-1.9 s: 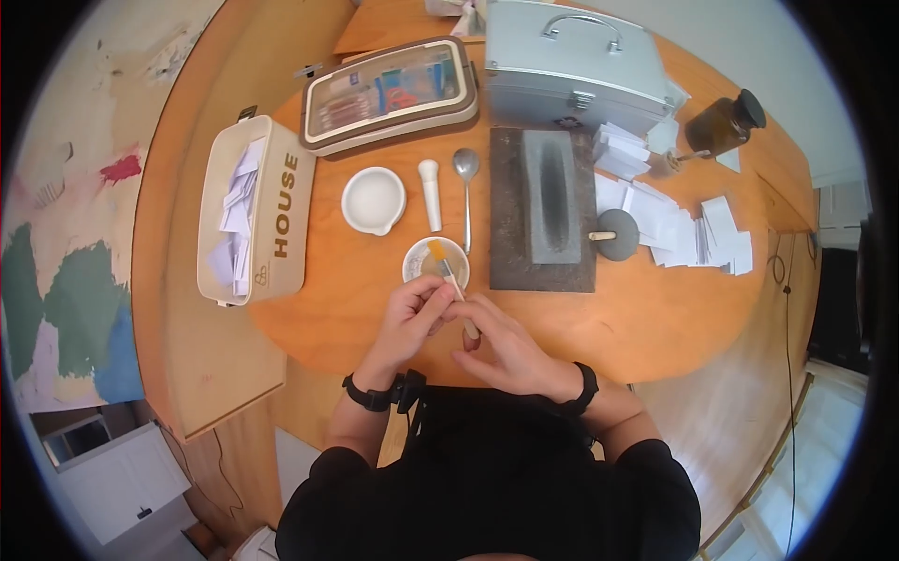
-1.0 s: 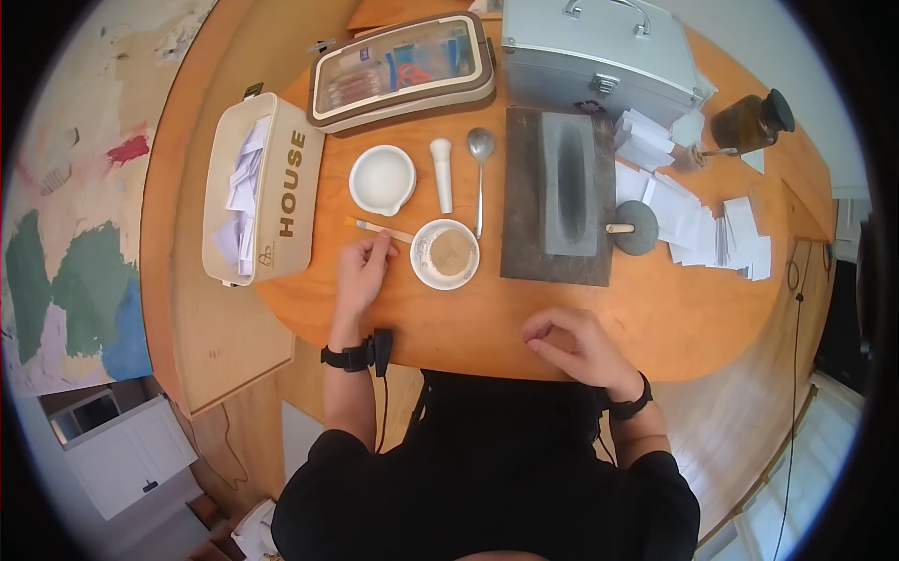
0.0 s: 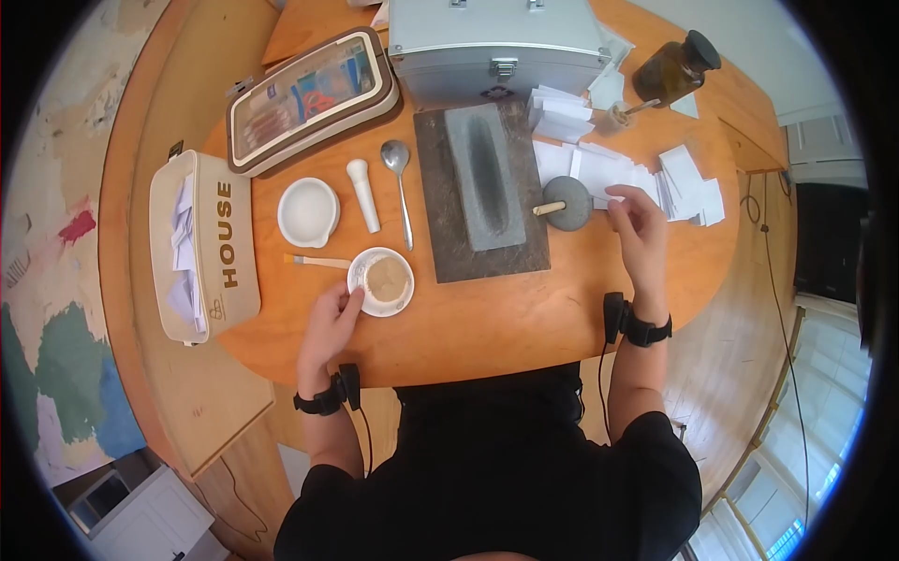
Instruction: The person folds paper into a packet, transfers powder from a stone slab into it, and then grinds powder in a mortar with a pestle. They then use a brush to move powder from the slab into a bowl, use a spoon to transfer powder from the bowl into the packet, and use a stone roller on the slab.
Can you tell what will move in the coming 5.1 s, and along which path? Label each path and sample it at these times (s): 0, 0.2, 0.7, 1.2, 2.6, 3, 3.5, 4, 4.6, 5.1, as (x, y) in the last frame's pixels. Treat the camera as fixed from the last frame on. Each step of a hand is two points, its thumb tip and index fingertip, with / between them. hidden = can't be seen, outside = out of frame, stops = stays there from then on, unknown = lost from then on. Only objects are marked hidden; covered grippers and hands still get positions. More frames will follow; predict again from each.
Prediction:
white paper packet: hidden hidden hidden (581, 178) (420, 331) (396, 326) (312, 315) (313, 318) (318, 324) (319, 325)
left hand: (361, 290)/(361, 301) (362, 290)/(363, 301) (361, 290)/(364, 299) (359, 292)/(358, 305) (442, 343)/(452, 311) (401, 352)/(408, 321) (333, 319)/(333, 307) (333, 326)/(333, 312) (328, 334)/(330, 314) (329, 334)/(330, 313)
right hand: (606, 209)/(604, 198) (588, 216)/(583, 199) (599, 204)/(597, 195) (573, 164)/(590, 166) (445, 328)/(442, 320) (416, 336)/(413, 331) (401, 268)/(406, 269) (396, 212)/(402, 209) (395, 212)/(409, 212) (390, 218)/(409, 222)

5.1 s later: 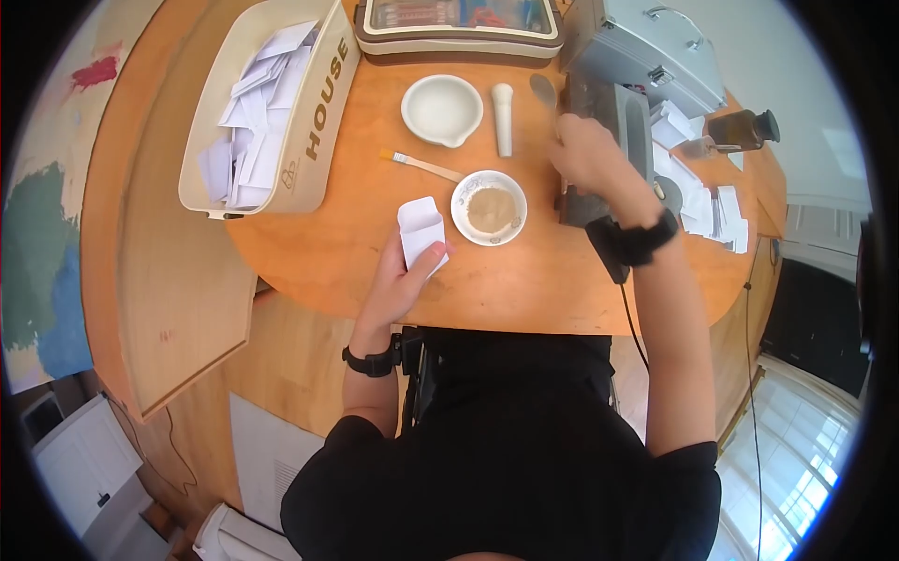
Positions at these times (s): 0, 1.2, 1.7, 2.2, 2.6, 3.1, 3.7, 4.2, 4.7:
white paper packet: (423, 233) (440, 228) (442, 226) (444, 225) (445, 225) (449, 234) (505, 229) (513, 223) (521, 217)
metal spoon: (552, 115) (529, 201) (532, 203) (526, 229) (526, 231) (544, 212) (553, 203) (551, 206) (561, 208)
left hand: (439, 245)/(437, 224) (460, 242)/(447, 210) (465, 240)/(453, 209) unknown
right hand: (556, 144)/(566, 156) (561, 220)/(554, 206) (568, 227)/(558, 212) (561, 244)/(548, 233) (561, 242)/(547, 233) (590, 223)/(574, 213) (602, 221)/(585, 205) (606, 236)/(592, 220) (619, 241)/(611, 229)

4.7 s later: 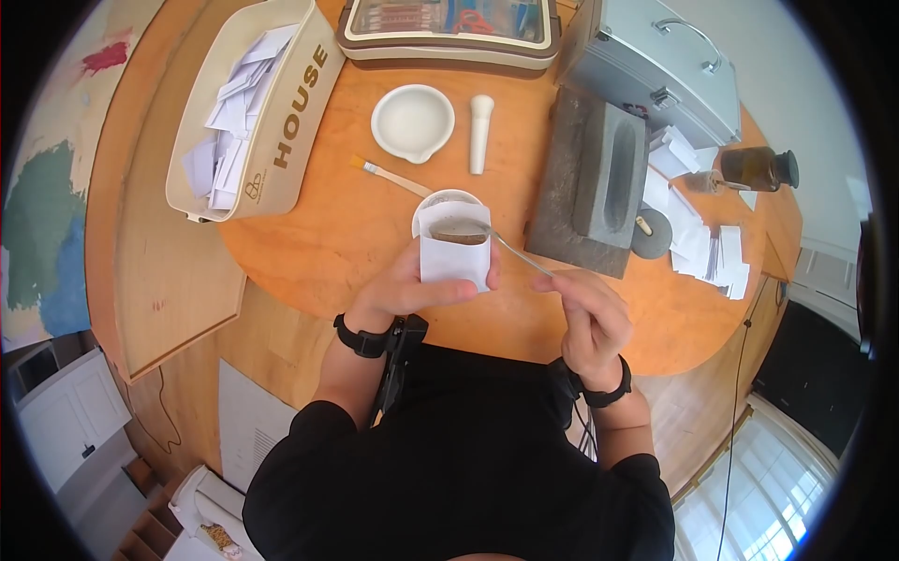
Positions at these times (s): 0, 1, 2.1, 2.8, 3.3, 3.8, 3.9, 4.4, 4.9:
white paper packet: (455, 252) (451, 248) (389, 219) (385, 218) stops
metal spoon: (506, 244) (523, 236) (488, 231) (484, 262) (485, 257) (482, 251) (475, 252) (491, 246) (494, 241)
left hand: (476, 291)/(491, 253) (474, 285)/(480, 245) (413, 237)/(403, 213) (412, 236)/(402, 216) (411, 237)/(403, 218) stops
right hand: (564, 289)/(553, 277) (580, 291)/(569, 275) (525, 267)/(512, 251) (529, 287)/(517, 273) (525, 282)/(513, 268) (516, 277)/(506, 260) (511, 276)/(501, 259) (534, 270)/(523, 255) (541, 266)/(529, 253)

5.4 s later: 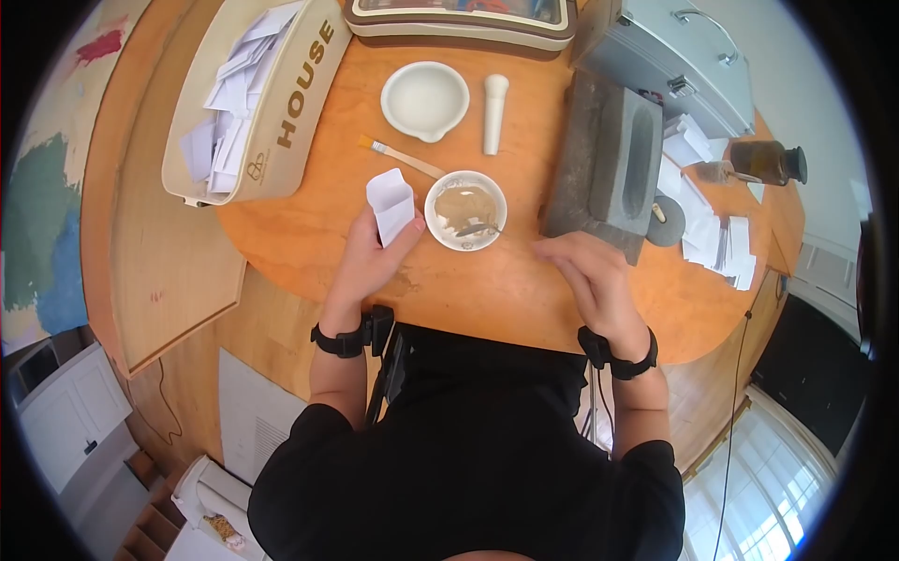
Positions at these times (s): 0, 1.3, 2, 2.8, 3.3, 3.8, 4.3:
white patterned bowl of tan powder: (465, 210) (493, 226) (493, 226) (506, 225) stops
white paper packet: (391, 205) (440, 236) (434, 234) (460, 241) (462, 233) (388, 216) (399, 216)
metal spoon: (511, 236) (534, 241) (521, 255) (520, 234) (528, 238) (528, 252) (522, 243)
left hand: (419, 225)/(414, 206) (461, 261)/(457, 221) (456, 257)/(452, 225) (489, 271)/(492, 243) (491, 265)/(493, 232) (424, 238)/(420, 213) (431, 239)/(430, 216)
right hand: (557, 258)/(545, 246) (566, 275)/(557, 260) (554, 274)/(540, 263) (572, 271)/(556, 250) (583, 279)/(570, 264) (569, 281)/(560, 266) (557, 269)/(551, 252)

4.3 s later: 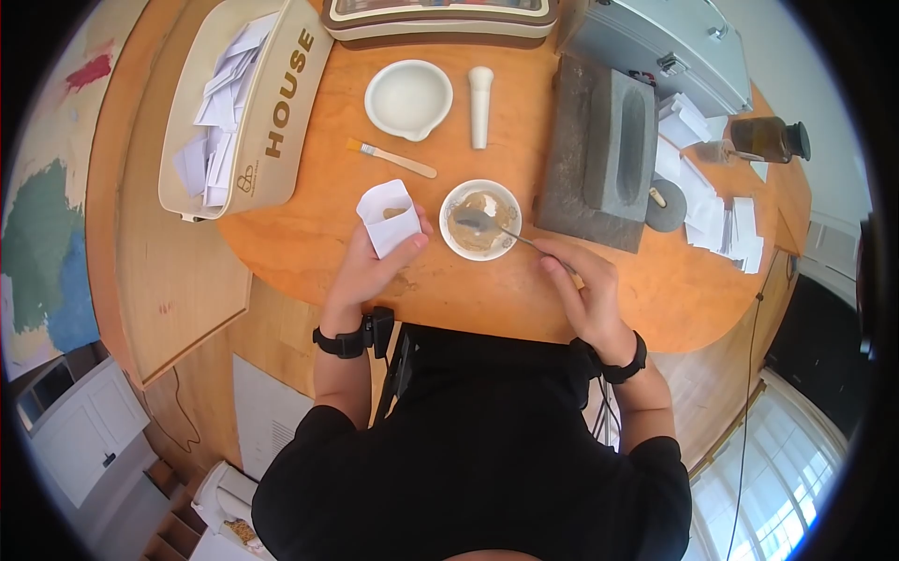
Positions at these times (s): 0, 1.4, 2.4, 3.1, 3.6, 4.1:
white paper packet: (389, 217) (396, 218) (411, 221) (413, 222) (415, 222) (405, 223)
metal spoon: (514, 237) (516, 236) (527, 218) (509, 232) (514, 242) (527, 235)
right hand: (551, 262)/(544, 244) (558, 263)/(548, 249) (562, 249)/(553, 232) (555, 252)/(544, 237) (560, 260)/(549, 250) (572, 245)/(554, 237)

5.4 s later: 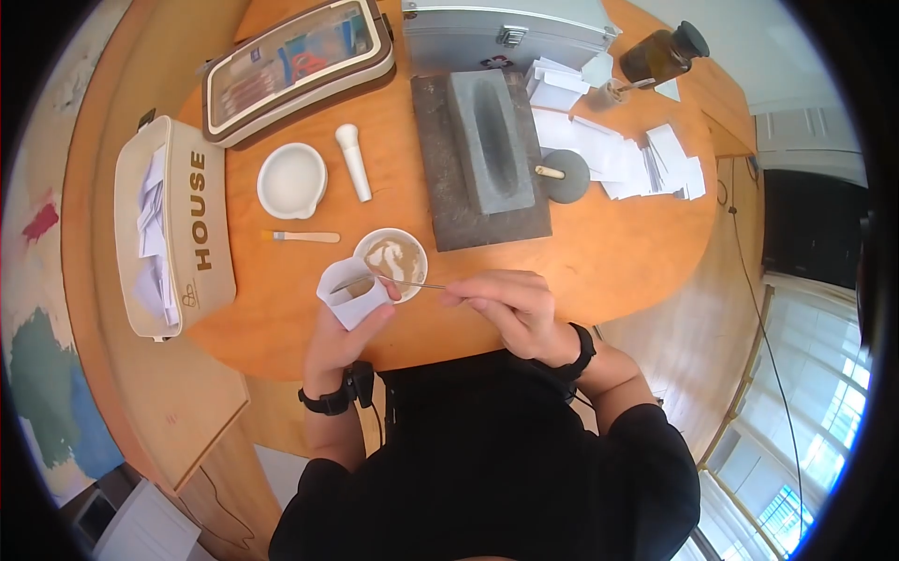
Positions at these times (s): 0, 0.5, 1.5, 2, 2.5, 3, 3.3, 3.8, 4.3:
white patterned bowl of tan powder: (392, 264) (392, 264) (392, 264) (390, 264) (374, 258) (367, 216) (389, 196) (418, 161) (414, 151)
white paper packet: (351, 292) (354, 291) (299, 290) (296, 300) (294, 312) (364, 316) (400, 305) (433, 278) (431, 267)
metal spoon: (410, 283) (515, 184) (506, 179) (508, 179) (508, 179) hidden hidden hidden hidden
left hand: (390, 310)/(383, 284) (391, 309)/(383, 283) (334, 298)/(327, 277) (315, 300)/(316, 280) (321, 320)/(320, 304) (374, 335)/(399, 299) (408, 312)/(440, 276) (442, 281)/(480, 243) (452, 271)/(479, 219)
right hand: (473, 298)/(451, 286) (562, 227)/(548, 205) (525, 268)/(526, 236) (411, 290)/(414, 257) (391, 275)/(388, 241) (403, 231)/(390, 179) (443, 205)/(426, 152) (481, 180)/(467, 120) (484, 163)/(469, 104)

